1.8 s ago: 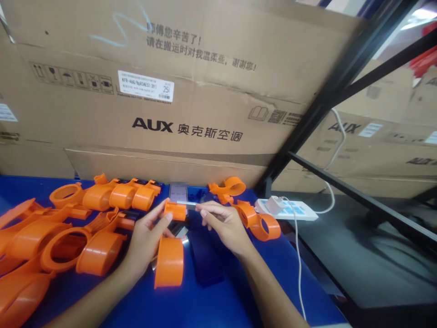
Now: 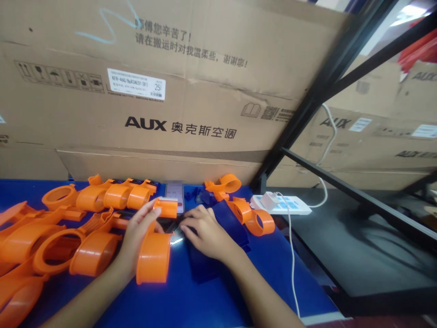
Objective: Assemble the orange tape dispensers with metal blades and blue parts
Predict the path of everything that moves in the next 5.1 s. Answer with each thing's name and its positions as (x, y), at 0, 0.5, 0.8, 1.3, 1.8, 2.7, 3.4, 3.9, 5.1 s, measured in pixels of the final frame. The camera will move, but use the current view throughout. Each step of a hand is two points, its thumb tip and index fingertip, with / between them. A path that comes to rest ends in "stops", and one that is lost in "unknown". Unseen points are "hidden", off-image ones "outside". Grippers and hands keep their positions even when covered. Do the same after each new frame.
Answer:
orange tape dispenser: (155, 248) (161, 248) (170, 252) (172, 256) (170, 256) (163, 251) (166, 252) (168, 253) (171, 256)
metal blade: (168, 199) (169, 199) (170, 201) (176, 205) (176, 204) stops
black roller: hidden (196, 197) (186, 204) (177, 210) (176, 210) stops
small blue plastic clip: hidden hidden hidden hidden hidden hidden (202, 212) (189, 216) (190, 216)
left hand: (161, 206)/(161, 200) (163, 207)/(160, 198) (169, 213)/(165, 199) (174, 219)/(170, 203) (173, 216)/(169, 203) (167, 210)/(162, 199) (167, 212)/(162, 199) (170, 214)/(165, 200) (169, 216)/(165, 200)
right hand: (183, 226)/(182, 230) (205, 199)/(203, 196) (194, 209)/(194, 202) (188, 213)/(186, 207) (191, 212)/(189, 201) (193, 217)/(194, 216) (197, 207)/(193, 207) (191, 213)/(188, 202) (190, 216)/(190, 212)

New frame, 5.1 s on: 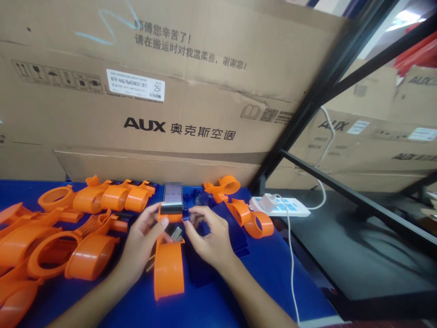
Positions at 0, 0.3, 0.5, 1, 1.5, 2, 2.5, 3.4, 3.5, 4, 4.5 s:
orange tape dispenser: (169, 259) (169, 260) (169, 262) (167, 265) (167, 265) (167, 268) (160, 271) (162, 272) (161, 273) (163, 283) (166, 277)
metal blade: (171, 204) (173, 206) (176, 207) (178, 209) (177, 208) (178, 210) (172, 216) (173, 217) (172, 216) hidden hidden
black roller: (171, 210) (173, 212) (175, 214) (177, 216) (176, 215) (177, 217) (172, 223) (172, 224) (170, 223) hidden hidden
small blue plastic clip: (188, 219) (185, 222) (186, 223) (187, 224) (187, 224) (188, 226) (182, 235) (182, 235) (181, 235) (185, 239) (180, 232)
left hand: (167, 218)/(163, 202) (170, 220)/(166, 203) (172, 222)/(168, 204) (174, 225)/(171, 205) (173, 222)/(171, 206) (174, 223)/(171, 206) (173, 226)/(172, 212) (175, 227)/(174, 214) (174, 225)/(175, 215) (178, 231)/(178, 211) (182, 234)/(185, 215)
right hand: (188, 219)/(188, 214) (187, 222)/(192, 230) (187, 225)/(193, 233) (187, 227)/(196, 235) (187, 227)/(195, 234) (188, 228)/(197, 235) (182, 238)/(191, 244) (182, 241)/(191, 244) (181, 242)/(190, 244) (186, 224)/(177, 211) (180, 222)/(181, 210)

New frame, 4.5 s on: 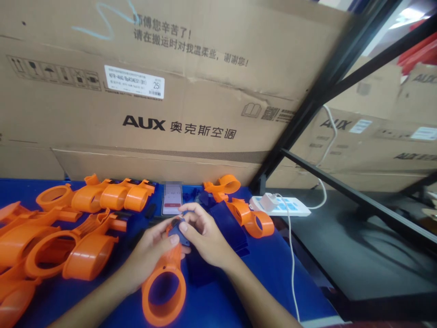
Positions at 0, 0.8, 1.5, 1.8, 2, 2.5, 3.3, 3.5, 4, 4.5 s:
orange tape dispenser: (165, 278) (169, 244) (171, 273) (169, 268) (167, 265) (161, 259) (186, 233) (186, 232) (178, 228) (166, 217)
small blue plastic clip: (180, 231) (153, 207) (163, 222) (159, 218) (157, 216) (155, 213) (161, 219) (161, 219) (158, 226) hidden
blue plastic plate: hidden (204, 221) (194, 225) (194, 225) (187, 221) (174, 217) (185, 213) (185, 212) (188, 218) (181, 223)
left hand: (182, 234)/(185, 214) (155, 206)/(167, 209) (167, 219)/(183, 222) unknown
right hand: (180, 222)/(181, 210) (204, 216)/(210, 222) (203, 213)/(206, 219) (203, 209)/(208, 216) (194, 211)/(201, 213) (176, 235)/(171, 211) (190, 221)/(184, 210) (190, 221)/(185, 211) (186, 231)/(185, 201) (181, 237)/(178, 212)

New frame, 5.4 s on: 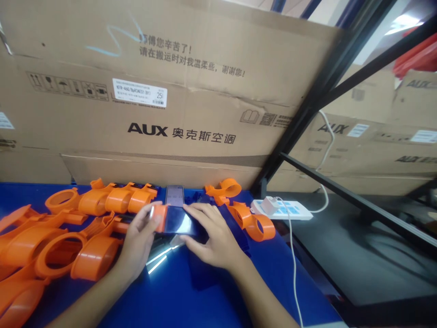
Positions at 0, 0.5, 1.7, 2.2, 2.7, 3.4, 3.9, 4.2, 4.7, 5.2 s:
orange tape dispenser: (168, 221) (186, 245) (184, 221) (160, 245) (119, 278) (102, 278) (102, 266) (102, 259) stops
orange tape dispenser: (65, 251) (65, 251) (65, 251) (63, 237) (62, 225) (89, 209) (132, 213) (164, 216) (182, 234) (154, 234)
left hand: (160, 212)/(159, 203) (166, 216)/(174, 215) (181, 253)/(190, 235) unknown
right hand: (184, 234)/(184, 207) (194, 211)/(185, 223) (192, 209)/(185, 206) (168, 232)/(166, 234) (123, 260)/(136, 261) (110, 255)/(122, 262) (134, 234)/(134, 234) (210, 193)/(199, 192) (192, 193)/(189, 195) (187, 230)/(181, 230)

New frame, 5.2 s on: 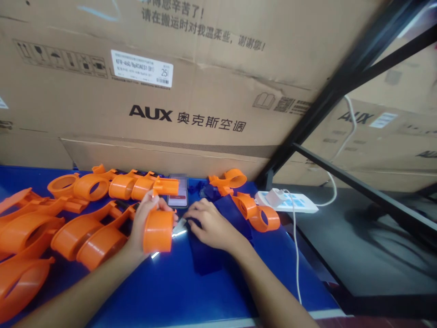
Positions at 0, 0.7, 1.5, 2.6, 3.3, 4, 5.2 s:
orange tape dispenser: (158, 222) (159, 221) (155, 220) (168, 235) (169, 236) (170, 244) (173, 240)
metal blade: hidden hidden hidden (202, 197) (204, 193) (200, 198) (191, 193)
left hand: (160, 195)/(164, 208) (160, 194)/(164, 208) (157, 192)/(162, 207) (174, 204)/(173, 208) (175, 205)/(171, 204) (176, 207)/(175, 205) (174, 204)/(172, 204)
right hand: (191, 219)/(185, 219) (187, 231)/(183, 223) (183, 232)/(181, 230) (199, 197)/(198, 199) (205, 194)/(206, 184) (200, 200)/(195, 196) (207, 194)/(202, 194)

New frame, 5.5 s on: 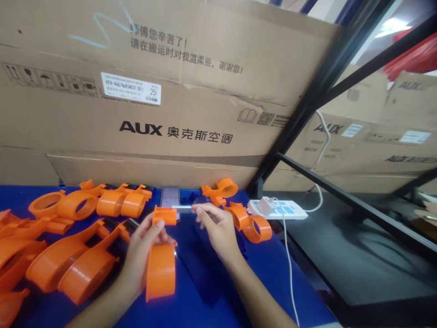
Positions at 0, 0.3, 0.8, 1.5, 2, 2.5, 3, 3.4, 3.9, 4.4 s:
orange tape dispenser: (161, 261) (161, 261) (161, 260) (163, 258) (163, 259) (145, 255) (150, 257) (154, 259) (166, 265) (168, 265)
metal blade: (182, 208) (182, 208) (178, 206) (172, 206) (168, 207) (152, 198) (156, 201) (160, 203) (171, 211) (172, 210)
black roller: hidden hidden hidden hidden hidden hidden hidden (181, 222) (175, 217) (172, 218)
left hand: (164, 220)/(163, 226) (163, 219)/(163, 221) (164, 219)/(165, 216) (164, 218)/(165, 214) (167, 220)/(165, 220) (146, 211)/(146, 234) unknown
right hand: (197, 208)/(193, 205) (198, 207)/(191, 206) (199, 210)/(189, 206) (199, 215)/(188, 225) (194, 222)/(188, 239) (179, 230)/(173, 227) (175, 242)/(166, 235) (185, 226)/(178, 218) stops

